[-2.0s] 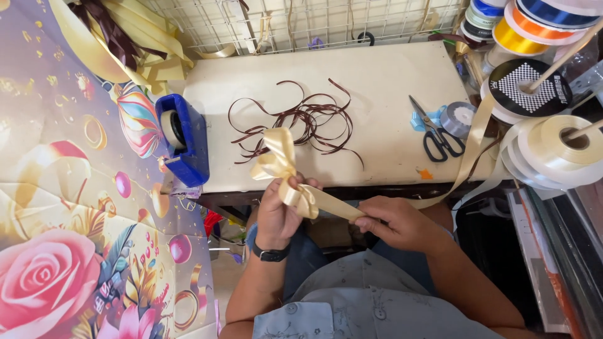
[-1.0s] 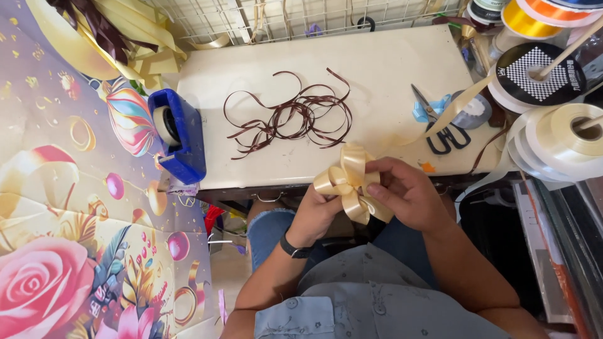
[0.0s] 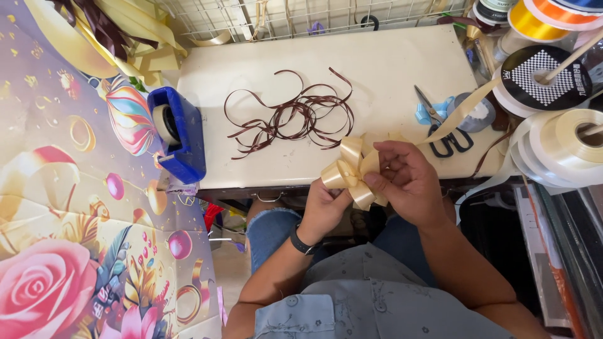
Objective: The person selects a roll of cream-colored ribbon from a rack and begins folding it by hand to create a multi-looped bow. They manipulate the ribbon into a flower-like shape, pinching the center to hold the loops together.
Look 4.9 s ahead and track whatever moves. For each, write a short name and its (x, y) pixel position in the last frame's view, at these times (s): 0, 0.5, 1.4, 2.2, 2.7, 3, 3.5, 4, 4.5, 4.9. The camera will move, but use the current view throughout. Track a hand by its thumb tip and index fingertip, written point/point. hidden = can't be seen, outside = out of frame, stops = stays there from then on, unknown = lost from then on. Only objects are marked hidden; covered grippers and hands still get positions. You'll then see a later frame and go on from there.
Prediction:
cream satin ribbon bow: (356, 174) (348, 177) (356, 185) (355, 195) (324, 173) (300, 174) (310, 172) (351, 200) (316, 177) (364, 187)
left hand: (362, 184)/(362, 171) (360, 184)/(355, 174) (364, 197)/(356, 193) (348, 202)/(349, 195) (307, 174)/(309, 167) (282, 174)/(283, 169) (290, 171)/(291, 167) (344, 202)/(348, 194) (322, 176)/(313, 167) (370, 198)/(365, 184)
right hand: (368, 176)/(379, 144) (363, 181)/(369, 157) (364, 191)/(366, 184) (442, 167)/(441, 144) (570, 192)/(564, 165) (552, 151)/(560, 134) outside (378, 206)/(362, 192) (430, 244)/(424, 254) (375, 193)/(377, 185)

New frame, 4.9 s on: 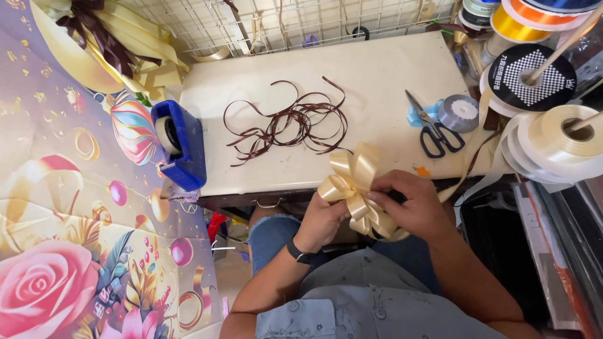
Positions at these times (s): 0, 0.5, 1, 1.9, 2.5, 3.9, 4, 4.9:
cream satin ribbon bow: (358, 191) (354, 191) (358, 197) (341, 183) (334, 187) (354, 183) (354, 182) (363, 191)
left hand: (364, 201)/(359, 188) (361, 200)/(353, 193) (364, 207)/(360, 194) (344, 185)/(343, 177) (335, 191)/(337, 183) (361, 184)/(359, 172) (362, 186)/(358, 171) (367, 200)/(360, 189)
right hand: (368, 196)/(371, 189) (367, 198)/(364, 198) (367, 202)/(377, 200) (371, 218)/(363, 207) (376, 211)/(375, 213) (359, 188)/(365, 179) (358, 187)/(362, 180) (377, 196)/(378, 191)

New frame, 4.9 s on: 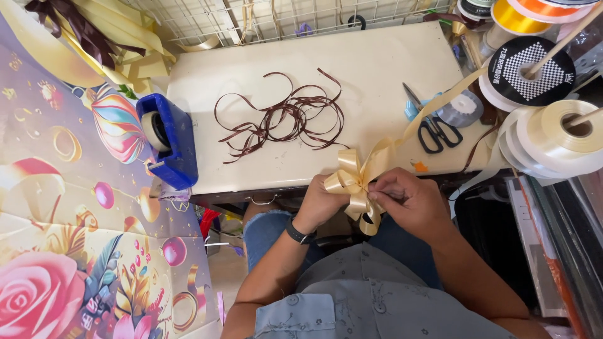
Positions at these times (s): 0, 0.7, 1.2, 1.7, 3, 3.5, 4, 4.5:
cream satin ribbon bow: (360, 186) (353, 190) (337, 196) (333, 196) (334, 190) (343, 192) (329, 186) (336, 177)
left hand: (364, 196)/(357, 184) (358, 196)/(358, 182) (341, 201)/(343, 193) (335, 202)/(337, 192) (336, 194)/(337, 183) (346, 198)/(347, 185) (329, 192)/(333, 187) (330, 180)/(333, 179)
right hand: (375, 193)/(376, 187) (359, 192)/(363, 182) (445, 143)/(421, 119) (476, 129)/(445, 124) (483, 136)/(457, 123) (400, 171)/(375, 142) (499, 130)/(459, 130) (466, 157)/(438, 145)

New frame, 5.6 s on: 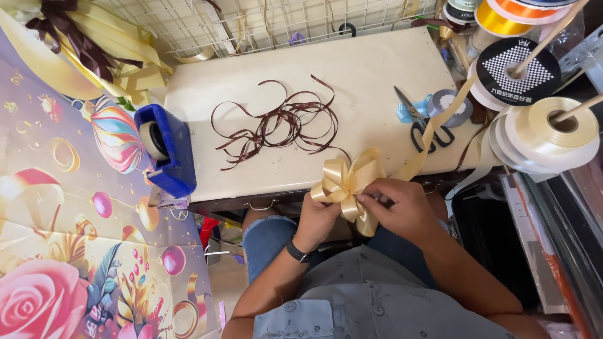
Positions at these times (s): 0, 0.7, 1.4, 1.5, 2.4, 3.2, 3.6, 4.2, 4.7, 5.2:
cream satin ribbon bow: (350, 191) (351, 197) (346, 196) (344, 196) (332, 194) (330, 188) (330, 187) (330, 185) (330, 181) (342, 187)
left hand: (356, 199)/(349, 183) (359, 210)/(352, 195) (351, 203)/(351, 185) (348, 204)/(349, 187) (332, 201)/(333, 187) (333, 196)/(332, 181) (332, 194)/(331, 182) (331, 194)/(333, 191) (331, 188)/(334, 188) (349, 191)/(344, 178)
right hand: (362, 197)/(363, 199) (361, 200)/(364, 204) (358, 187)/(360, 183) (364, 184)/(363, 180) (470, 136)/(454, 108) (401, 205)/(372, 190) (461, 160)/(418, 133) (485, 141)/(457, 132) (430, 160)/(418, 152) (353, 186)/(352, 184)

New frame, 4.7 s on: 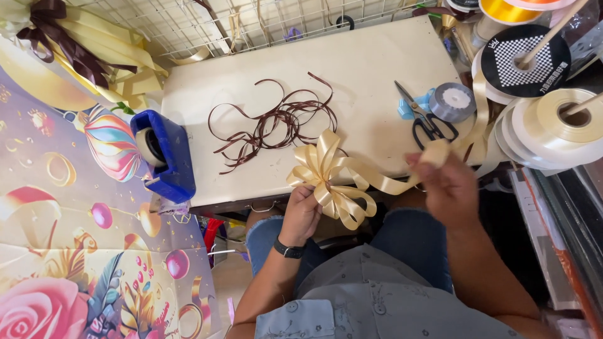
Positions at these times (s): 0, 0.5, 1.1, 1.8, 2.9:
cream satin ribbon bow: (329, 182) (341, 187) (350, 199) (345, 198) (305, 179)
left hand: (331, 187)/(334, 187) (349, 191)/(344, 177) (352, 208)/(344, 200) (347, 207)/(341, 199) (300, 182)/(296, 170)
right hand: (431, 159)/(419, 149) (352, 188)/(351, 185) (361, 201)/(358, 203) (356, 199)/(362, 201) (434, 135)/(439, 124)

